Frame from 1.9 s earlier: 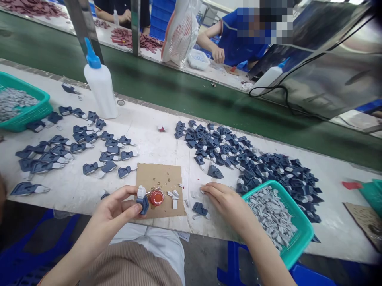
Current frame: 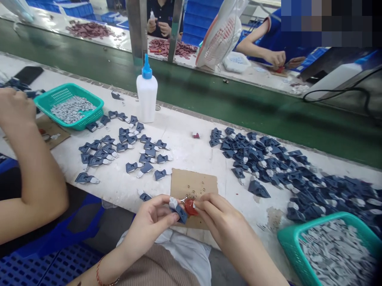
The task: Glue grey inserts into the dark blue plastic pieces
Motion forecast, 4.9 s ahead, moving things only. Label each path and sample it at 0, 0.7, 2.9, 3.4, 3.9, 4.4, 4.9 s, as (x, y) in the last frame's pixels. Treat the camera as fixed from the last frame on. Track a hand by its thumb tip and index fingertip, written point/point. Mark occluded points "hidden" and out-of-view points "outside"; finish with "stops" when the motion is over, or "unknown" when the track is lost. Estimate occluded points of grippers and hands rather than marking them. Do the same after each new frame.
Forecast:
dark blue plastic piece with grey tip: (178, 210) (194, 212) hidden hidden hidden hidden hidden
dark blue plastic piece with grey tip: (239, 173) (239, 173) (239, 173) (239, 173) (231, 176) (229, 178) (237, 189)
small grey insert: (195, 204) (208, 214) hidden hidden hidden hidden hidden
left hand: (182, 212)/(182, 206) (197, 216)/(190, 206) (176, 160)/(172, 152) (246, 181)/(250, 183) (234, 176)/(236, 180) (237, 182)/(236, 185) (260, 197)/(256, 191)
right hand: (201, 208)/(194, 215) (208, 213)/(204, 212) (319, 253)/(302, 248) (322, 257)/(305, 247) (341, 262)/(316, 249) (339, 258)/(310, 245) (311, 245)/(301, 243)

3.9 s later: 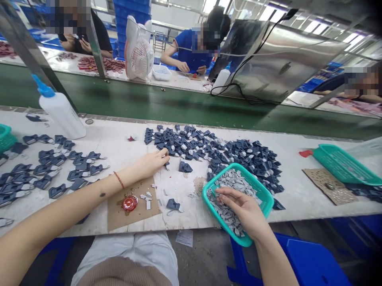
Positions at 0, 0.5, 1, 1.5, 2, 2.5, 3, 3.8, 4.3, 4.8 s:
dark blue plastic piece with grey tip: (167, 162) (164, 164) (159, 170) (134, 190) (143, 204) (133, 208) (113, 208) (105, 208) (105, 213) (100, 208)
small grey insert: hidden hidden hidden hidden (154, 197) (141, 200) (139, 199) (122, 198) (124, 197) (126, 198)
left hand: (161, 161)/(165, 164) (161, 165)/(163, 167) (158, 169)/(162, 165) (122, 190)/(134, 184) (142, 206)/(148, 198) (132, 205)/(136, 197) (109, 204)/(117, 199) (95, 200)/(104, 200) (94, 199)/(108, 194) (97, 201)/(107, 194)

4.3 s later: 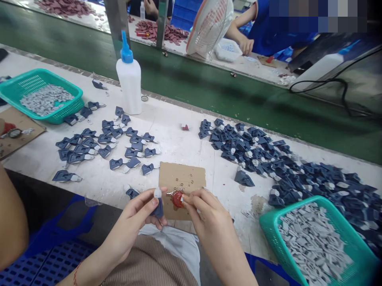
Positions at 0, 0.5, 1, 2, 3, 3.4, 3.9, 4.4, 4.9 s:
dark blue plastic piece with grey tip: (158, 206) (151, 197) (174, 197) (186, 219) (205, 245) (205, 234) (197, 214) (156, 166) (160, 162)
small grey insert: (182, 199) (184, 200) (196, 204) (196, 225) hidden hidden hidden hidden hidden
left hand: (160, 195)/(168, 190) (160, 196)/(164, 189) (176, 198)/(171, 188) (190, 222)/(189, 215) (208, 247)/(212, 232) (213, 242)/(213, 226) (210, 229)/(205, 205) (170, 175)/(162, 161) (168, 167)/(168, 154)
right hand: (189, 201)/(181, 206) (188, 200)/(183, 208) (198, 204)/(195, 203) (194, 228)/(196, 226) (211, 255)/(221, 248) (212, 243)/(215, 242) (208, 223)/(204, 221) (300, 234)/(287, 228) (283, 228)/(275, 226)

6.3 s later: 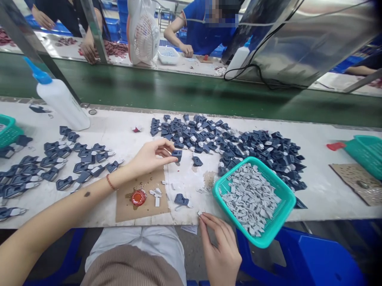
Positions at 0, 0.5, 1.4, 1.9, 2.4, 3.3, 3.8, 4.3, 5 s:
dark blue plastic piece with grey tip: (176, 156) (140, 171) (100, 203) (102, 212) (118, 210) (113, 218) (118, 209) (78, 179) (71, 162)
small grey insert: (199, 214) (198, 212) (131, 194) (130, 195) (123, 200) (120, 216) (127, 211) hidden hidden
left hand: (177, 159)/(175, 152) (135, 177)/(131, 167) (96, 195)/(105, 187) (104, 198)/(112, 198) (124, 195)/(122, 194) (126, 199)/(128, 203) (130, 209)/(136, 204) (84, 179)/(94, 176) (83, 162)/(84, 152)
right hand: (202, 222)/(200, 218) (198, 216)/(199, 213) (135, 192)/(131, 198) (135, 193)/(130, 199) (123, 199)/(123, 197) (122, 214)/(119, 217) (123, 208)/(125, 198) (150, 194)/(149, 194) (193, 160)/(194, 154)

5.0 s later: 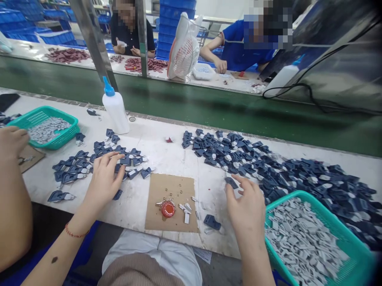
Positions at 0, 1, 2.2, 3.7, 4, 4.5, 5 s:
dark blue plastic piece with grey tip: (232, 183) (232, 186) (189, 188) (166, 207) (165, 208) (165, 212) (172, 222)
left hand: (124, 165)/(125, 156) (229, 182)/(232, 183) (180, 194)/(185, 185) (160, 214)/(165, 202) (161, 217)/(165, 203) (160, 218)/(164, 203) (174, 231)/(172, 213)
right hand: (232, 184)/(230, 176) (286, 230)/(269, 226) (282, 226)/(271, 223) (276, 224)/(276, 230) (275, 225)/(273, 229) (279, 227)/(271, 222) (273, 226)/(274, 227)

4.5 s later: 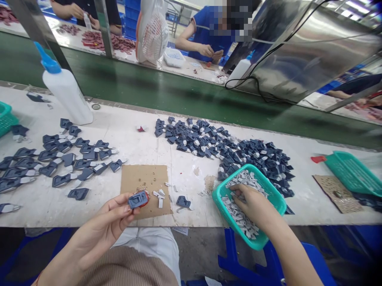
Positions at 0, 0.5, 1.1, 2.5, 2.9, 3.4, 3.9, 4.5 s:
dark blue plastic piece with grey tip: (138, 200) (144, 208) (150, 214) (116, 220) (117, 217) (127, 214) (137, 219) (127, 228)
small grey insert: hidden (225, 194) (223, 199) (139, 199) (136, 197) (141, 196) (132, 213) (132, 222)
left hand: (133, 207)/(136, 192) (146, 216)/(144, 199) (150, 209)/(155, 207) (115, 209)/(125, 206) (120, 203)/(121, 206) (129, 202)/(131, 201) (139, 205)/(142, 203) (136, 207)/(140, 210)
right hand: (234, 194)/(229, 191) (229, 193)/(230, 194) (223, 199)/(222, 199) (144, 197)/(135, 200) (141, 195)/(133, 200) (141, 196)/(138, 197) (134, 211)/(130, 211) (132, 222)/(129, 223)

